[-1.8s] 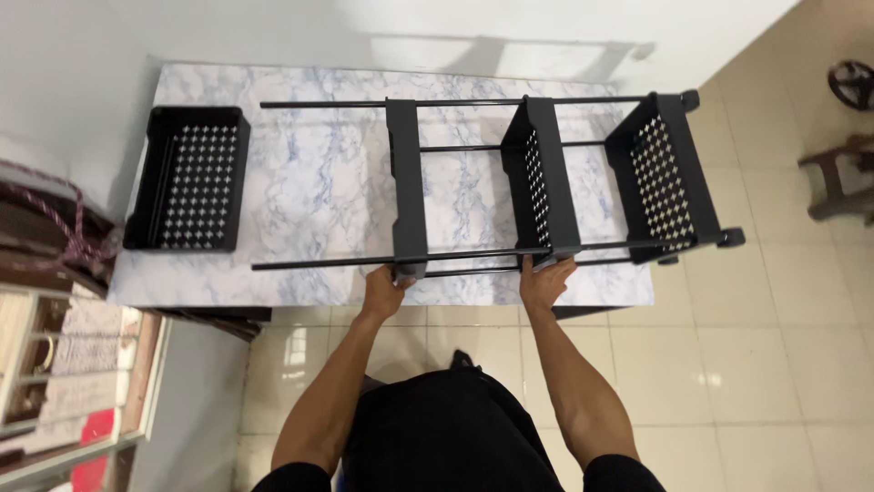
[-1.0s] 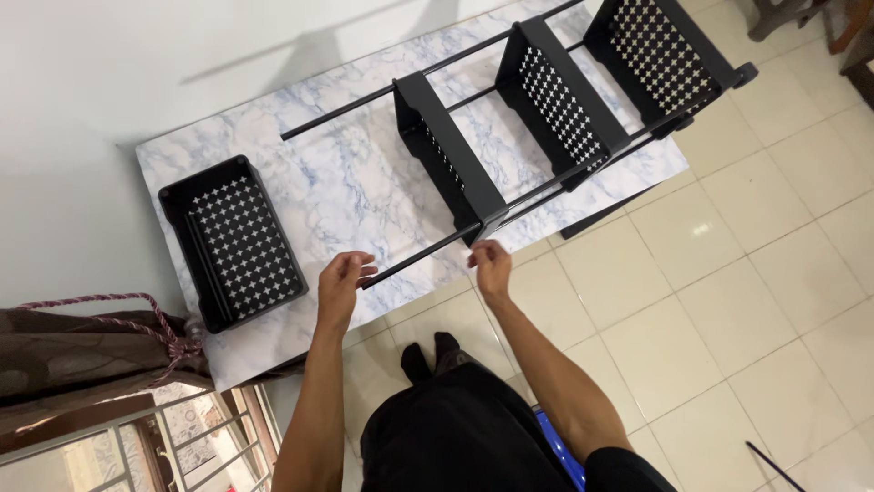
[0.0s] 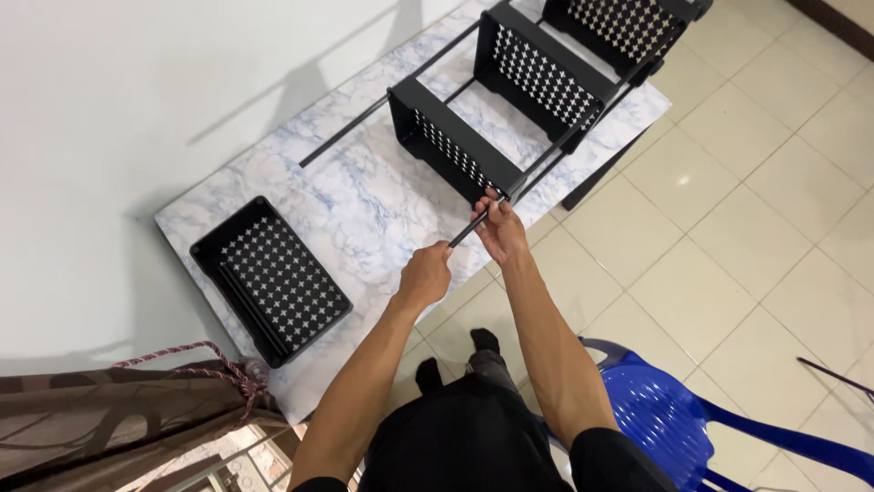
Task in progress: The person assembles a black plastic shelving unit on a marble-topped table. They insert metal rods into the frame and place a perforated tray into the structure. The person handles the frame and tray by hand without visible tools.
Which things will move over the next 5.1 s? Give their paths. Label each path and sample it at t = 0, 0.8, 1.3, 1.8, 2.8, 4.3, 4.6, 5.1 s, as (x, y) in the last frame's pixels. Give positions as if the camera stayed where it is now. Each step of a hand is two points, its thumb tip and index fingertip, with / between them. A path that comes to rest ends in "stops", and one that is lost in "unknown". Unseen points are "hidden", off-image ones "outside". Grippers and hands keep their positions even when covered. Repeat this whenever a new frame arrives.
left hand: (448, 251)/(448, 256) (447, 250)/(445, 250) (448, 255)/(441, 250) (441, 254)/(434, 248) (440, 257)/(436, 253) (435, 261)/(429, 255) stops
right hand: (493, 203)/(489, 192) (493, 201)/(486, 194) (487, 198)/(486, 200) (479, 211)/(476, 205) (481, 209)/(476, 206) (472, 216)/(466, 211) stops

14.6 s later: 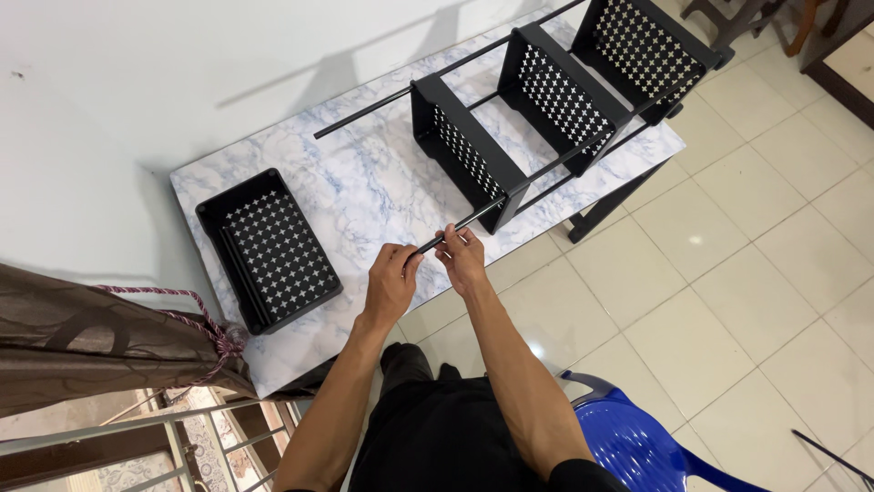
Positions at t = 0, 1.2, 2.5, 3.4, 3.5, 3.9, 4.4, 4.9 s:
right hand: (450, 224)/(449, 231) (442, 248)/(436, 233) (452, 243)/(441, 235) (476, 221)/(472, 216) (469, 222)/(464, 213) stops

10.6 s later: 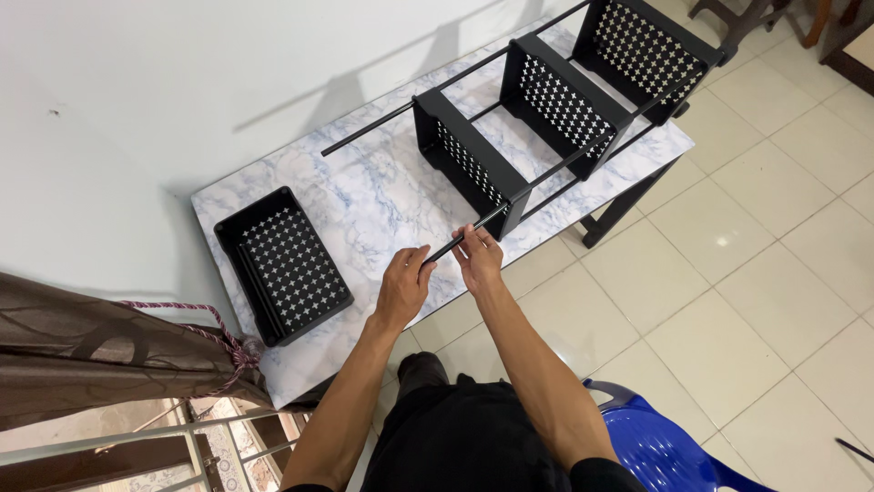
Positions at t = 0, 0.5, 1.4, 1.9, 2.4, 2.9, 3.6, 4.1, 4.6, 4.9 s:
black metal rod: (457, 239) (458, 239) (456, 240) (438, 241) (300, 262) (252, 275) (238, 271) (237, 267) (232, 268) (228, 275)
left hand: (431, 265)/(427, 248) (431, 268)/(429, 251) (434, 269)/(431, 252) (415, 283)/(411, 272) (315, 310)/(313, 303) (268, 297)/(263, 294) (262, 293)/(257, 294) (268, 295)/(260, 296) (267, 290)/(257, 290) (264, 275)/(259, 269)
right hand: (470, 226)/(469, 230) (472, 224)/(470, 232) (468, 228)/(467, 235) (440, 238)/(441, 241) (332, 301)/(326, 300) (283, 309)/(273, 301) (278, 302)/(268, 296) (283, 302)/(269, 295) (277, 294)/(273, 289) (301, 260)/(299, 258)

